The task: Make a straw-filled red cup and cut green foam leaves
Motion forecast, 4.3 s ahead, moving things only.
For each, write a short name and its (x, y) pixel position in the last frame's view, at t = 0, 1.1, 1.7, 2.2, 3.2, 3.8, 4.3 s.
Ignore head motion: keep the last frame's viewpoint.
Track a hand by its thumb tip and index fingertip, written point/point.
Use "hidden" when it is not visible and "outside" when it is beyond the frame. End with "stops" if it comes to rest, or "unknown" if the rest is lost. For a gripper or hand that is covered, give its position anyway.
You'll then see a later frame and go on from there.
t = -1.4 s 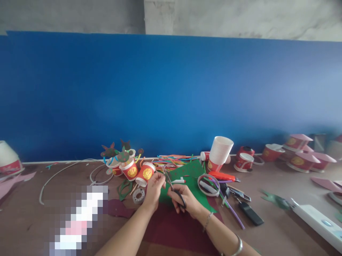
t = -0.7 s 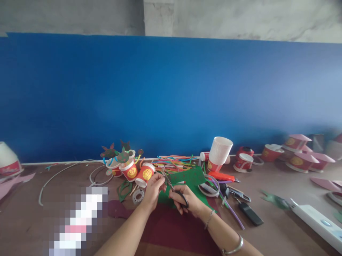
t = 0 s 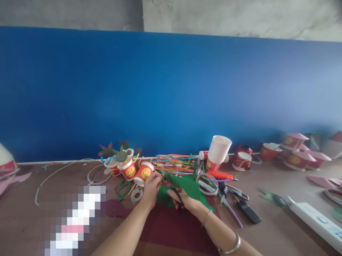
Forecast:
black-handled scissors: (174, 189) (178, 182) (174, 183) (173, 186) stops
small green foam strip: (184, 185) (181, 171) (148, 166) (150, 178) stops
left hand: (163, 177)/(162, 180) (169, 181)/(168, 185) (160, 172)/(159, 181) (166, 177)/(166, 178) (167, 177)/(168, 176) (168, 177)/(169, 178) (167, 177)/(168, 182)
right hand: (167, 192)/(171, 200) (171, 186)/(179, 190) (169, 186)/(169, 187) (165, 191)/(167, 192) stops

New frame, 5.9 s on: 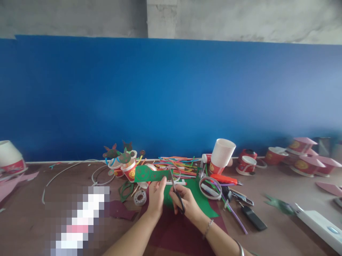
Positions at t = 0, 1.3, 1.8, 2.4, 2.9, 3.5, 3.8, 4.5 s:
black-handled scissors: (175, 190) (175, 189) (183, 184) (187, 185) (177, 188) (174, 190) stops
small green foam strip: (152, 174) (153, 169) (169, 171) (184, 169) (167, 157) (177, 164) (178, 164) (180, 166)
left hand: (166, 178)/(165, 186) (163, 177)/(158, 187) (170, 186)/(174, 184) (174, 183)/(173, 187) (161, 174)/(161, 179) (168, 178)/(167, 184) stops
right hand: (168, 193)/(171, 197) (167, 193)/(172, 197) (175, 185)/(177, 186) (180, 180)/(182, 187) (171, 190)/(172, 194) (167, 195)/(168, 198) (167, 195)/(169, 198) (168, 196)/(171, 201)

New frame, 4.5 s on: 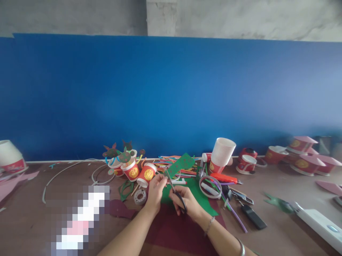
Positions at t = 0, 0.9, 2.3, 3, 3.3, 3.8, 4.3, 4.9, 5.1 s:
small green foam strip: (180, 165) (180, 168) (182, 168) (182, 169) (183, 171) (184, 173) (184, 176) stops

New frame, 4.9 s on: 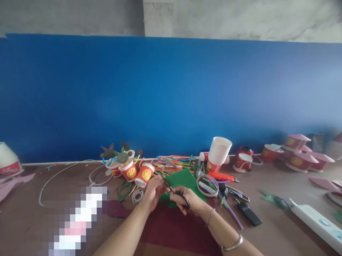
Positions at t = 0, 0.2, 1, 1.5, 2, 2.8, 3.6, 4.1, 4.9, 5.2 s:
black-handled scissors: (174, 191) (173, 191) (183, 183) (184, 181) (174, 188) stops
small green foam strip: (181, 179) (180, 178) (179, 175) (170, 174) (149, 175) (156, 178) (156, 178) (157, 178) (155, 177) (156, 176)
left hand: (165, 180)/(162, 183) (165, 180)/(161, 183) (171, 194)/(171, 190) (172, 182)/(170, 186) (160, 175)/(162, 183) (166, 178)/(167, 183) (166, 178)/(169, 182) (167, 179)/(169, 185) (166, 178)/(163, 189) (167, 177)/(165, 189)
right hand: (169, 197)/(172, 198) (168, 194)/(170, 196) (175, 184)/(181, 189) (178, 180)/(179, 184) (167, 193)/(169, 195) (168, 191)/(169, 193) (168, 190)/(169, 192) stops

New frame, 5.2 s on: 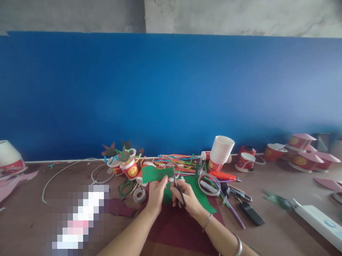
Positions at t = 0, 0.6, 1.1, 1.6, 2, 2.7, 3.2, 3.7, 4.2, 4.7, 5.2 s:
small green foam strip: (157, 174) (157, 173) (156, 172) (156, 172) (156, 172) (156, 168) (157, 167) (159, 164) (160, 164) stops

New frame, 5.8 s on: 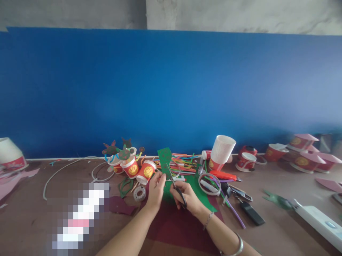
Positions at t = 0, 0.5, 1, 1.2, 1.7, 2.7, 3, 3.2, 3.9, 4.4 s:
small green foam strip: (166, 161) (167, 160) (169, 161) (169, 161) (170, 161) (170, 160) (170, 160) (171, 160) (172, 160) (176, 162)
left hand: (166, 174)/(163, 183) (168, 175)/(170, 179) (169, 176)/(171, 180) (169, 177)/(172, 179) (169, 176)/(171, 180) (169, 176)/(171, 179) (168, 176)/(170, 179) (168, 176)/(170, 177) stops

